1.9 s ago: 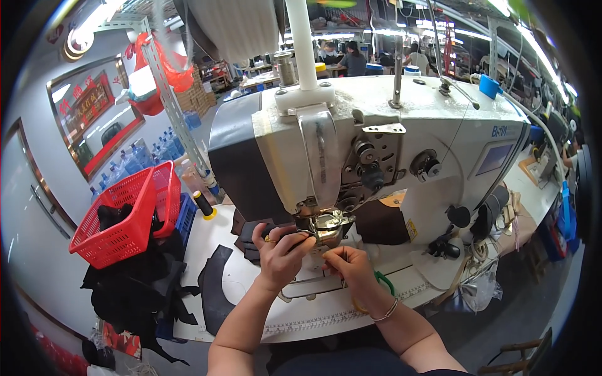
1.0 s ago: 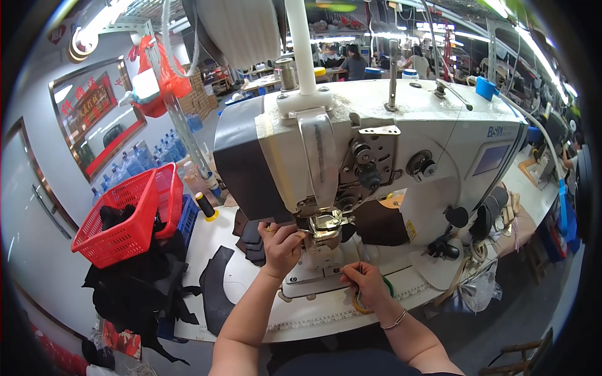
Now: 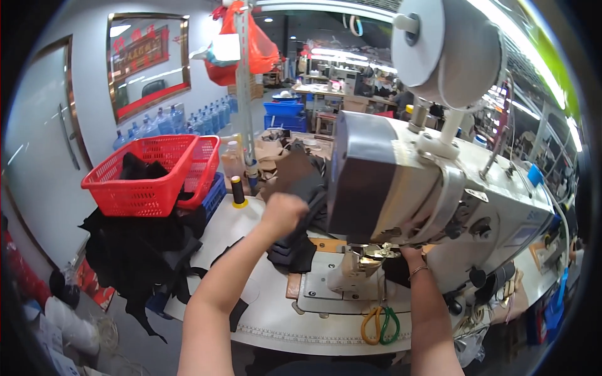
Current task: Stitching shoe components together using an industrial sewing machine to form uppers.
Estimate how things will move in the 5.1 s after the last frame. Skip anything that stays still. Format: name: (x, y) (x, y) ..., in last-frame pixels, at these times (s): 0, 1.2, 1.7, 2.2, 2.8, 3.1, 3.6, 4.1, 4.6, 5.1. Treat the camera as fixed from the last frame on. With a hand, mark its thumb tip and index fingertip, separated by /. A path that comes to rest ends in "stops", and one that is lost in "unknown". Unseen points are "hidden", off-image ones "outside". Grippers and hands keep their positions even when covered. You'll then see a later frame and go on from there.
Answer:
curved black leather piece: (235, 282) (229, 285) (243, 276) (330, 320) (342, 311) (340, 312) (346, 312) (359, 294) stops
brown lining piece: (398, 269) (419, 295) (346, 288) (361, 311) (322, 314) (322, 316) (322, 315) (327, 303) stops
left hand: (298, 217)/(303, 212) (235, 255)/(233, 242) (231, 227)/(235, 222) (327, 301)/(324, 298) (326, 276)/(320, 275) (326, 280)/(319, 279) (333, 281)/(331, 275) (347, 252)/(350, 253) (340, 252)/(343, 249) (345, 252)/(345, 252)
right hand: (400, 234)/(404, 228) (443, 298)/(443, 285) (358, 281)/(362, 275) (342, 274)/(346, 265) (342, 281)/(337, 278) (338, 286)/(336, 279) (342, 287)/(344, 283) (356, 275)/(355, 280) stops

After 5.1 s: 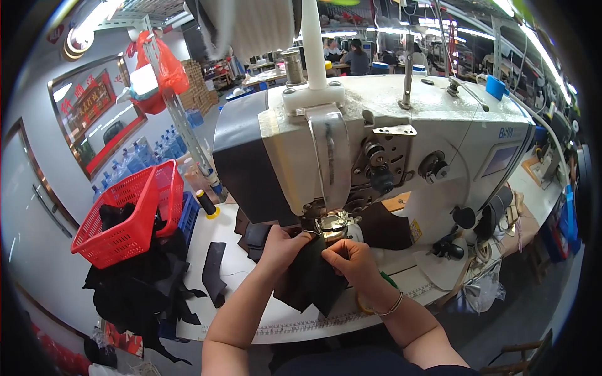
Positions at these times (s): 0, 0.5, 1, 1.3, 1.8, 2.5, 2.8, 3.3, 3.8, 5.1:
curved black leather piece: (316, 274) (319, 274) (319, 280) (317, 286) (316, 285) (327, 298) (325, 292) (325, 282) (316, 270) (301, 257)
brown lining piece: (293, 290) (294, 288) (300, 280) (289, 282) (292, 285) (286, 283) (289, 278) (285, 262) (284, 248) (272, 252)
left hand: (310, 232)/(312, 232) (314, 236)/(312, 234) (322, 311)/(325, 294) (325, 308)/(321, 289) (326, 308)/(318, 287) (319, 314)/(314, 287) (320, 312)/(320, 295) (312, 287)/(304, 263) (301, 260)/(304, 241) (312, 273)/(305, 261)
right hand: (325, 253)/(328, 258) (327, 253)/(328, 255) (334, 292)/(341, 283) (359, 304)/(367, 298) (354, 303)/(363, 306) (362, 321)/(372, 321) (363, 318)/(373, 320) (354, 297)/(364, 297) (337, 277)/(346, 280) (330, 261)/(332, 267)

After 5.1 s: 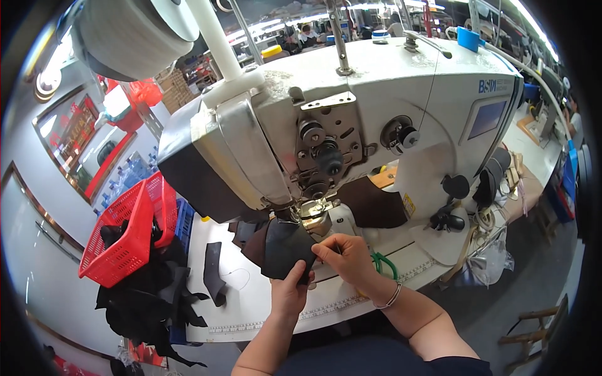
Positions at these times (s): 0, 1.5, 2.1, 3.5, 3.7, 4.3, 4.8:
curved black leather piece: (287, 248) (253, 238) (246, 240) (235, 234) (236, 234) (212, 182) (239, 230)
brown lining piece: (257, 246) (246, 231) (244, 230) hidden hidden (200, 164) (228, 206)
left hand: (301, 263)/(294, 251) (299, 238)/(292, 228) (298, 238)/(293, 228) (289, 220)/(288, 215) (285, 218)/(287, 212) (225, 165)/(231, 158) (220, 239)/(214, 230)
right hand: (316, 249)/(320, 255) (324, 227)/(318, 236) (310, 236)/(309, 239) (333, 256)/(335, 259) (347, 243)/(347, 248) (358, 186)/(371, 182) (372, 168)/(376, 158)

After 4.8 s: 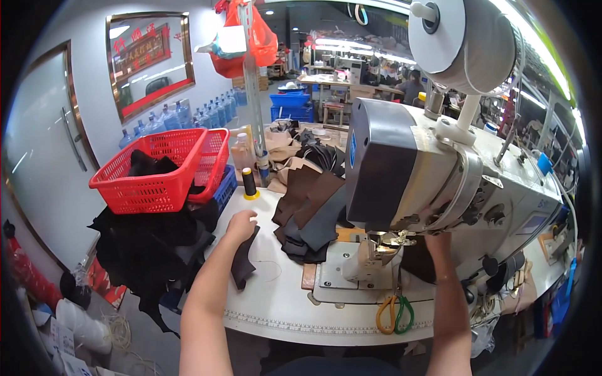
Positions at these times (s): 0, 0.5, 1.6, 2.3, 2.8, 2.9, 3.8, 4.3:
curved black leather piece: (243, 260) (251, 263) (342, 307) (351, 305) (368, 290) (367, 288) (365, 286) (355, 290)
brown lining piece: (420, 260) (406, 297) (319, 302) (325, 303) (334, 296) (332, 295) (333, 298) (327, 279)
left hand: (256, 224)/(253, 213) (254, 228)/(249, 217) (331, 271)/(322, 270) (341, 272)/(338, 265) (361, 244)/(363, 243) (359, 242)/(361, 242) (360, 248)/(357, 242) (348, 316)/(346, 305)
right hand: (423, 225)/(430, 218) (424, 296)/(426, 285) (341, 277)/(337, 273) (351, 277)/(349, 276) (366, 264)/(365, 270) (365, 263)/(365, 268) (367, 285)/(370, 282) (364, 310)/(371, 305)

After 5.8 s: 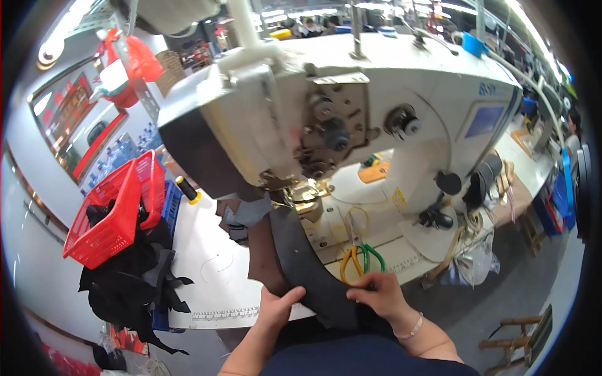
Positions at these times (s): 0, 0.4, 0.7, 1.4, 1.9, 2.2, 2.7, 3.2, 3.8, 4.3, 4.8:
curved black leather piece: (309, 271) (308, 268) (306, 260) (298, 248) (287, 237) (284, 221) (280, 217) (278, 217) (275, 215) (262, 208) (254, 206)
brown lining piece: (265, 256) (263, 253) (261, 242) (259, 225) (252, 209) (265, 208) (257, 214) (254, 213) (254, 212) hidden hidden
left hand: (303, 289)/(292, 261) (301, 285)/(295, 259) (298, 270)/(288, 241) (280, 234)/(284, 218) (267, 223)/(247, 209) (301, 255)/(285, 228) (282, 247)/(287, 232) (286, 243)/(296, 237) (292, 238)/(298, 231) (284, 226)/(293, 218) (279, 215)/(284, 210)
right hand: (348, 294)/(351, 290) (350, 292)/(353, 285) (345, 276)/(348, 271) (323, 251)/(326, 246) (304, 239)/(309, 234) (293, 237)/(299, 233) (293, 231)/(296, 229) (304, 231)/(307, 235) (307, 228)/(306, 233) (307, 221)/(303, 226) (329, 235)/(328, 239)

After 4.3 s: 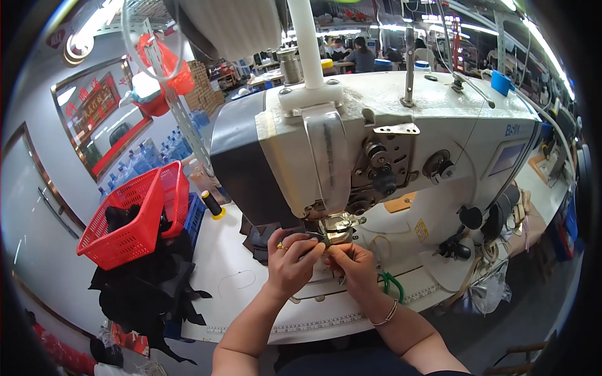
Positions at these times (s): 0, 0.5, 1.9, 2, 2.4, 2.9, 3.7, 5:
curved black leather piece: (292, 234) (283, 231) (286, 233) (285, 232) (284, 232) (284, 233) (276, 230) (285, 187)
left hand: (312, 252)/(322, 246) (306, 241)/(312, 237) (308, 244)/(318, 242) (307, 243)/(318, 241) (307, 244)/(316, 242) (310, 244)/(320, 242) (310, 241)/(316, 238) (265, 144)/(268, 140)
right hand: (334, 249)/(329, 254) (353, 263)/(351, 267) (543, 129)/(538, 141) (543, 134)/(536, 141) (516, 177)/(517, 180) (474, 216)/(474, 217) (469, 244)/(471, 239) (380, 287)/(384, 272)

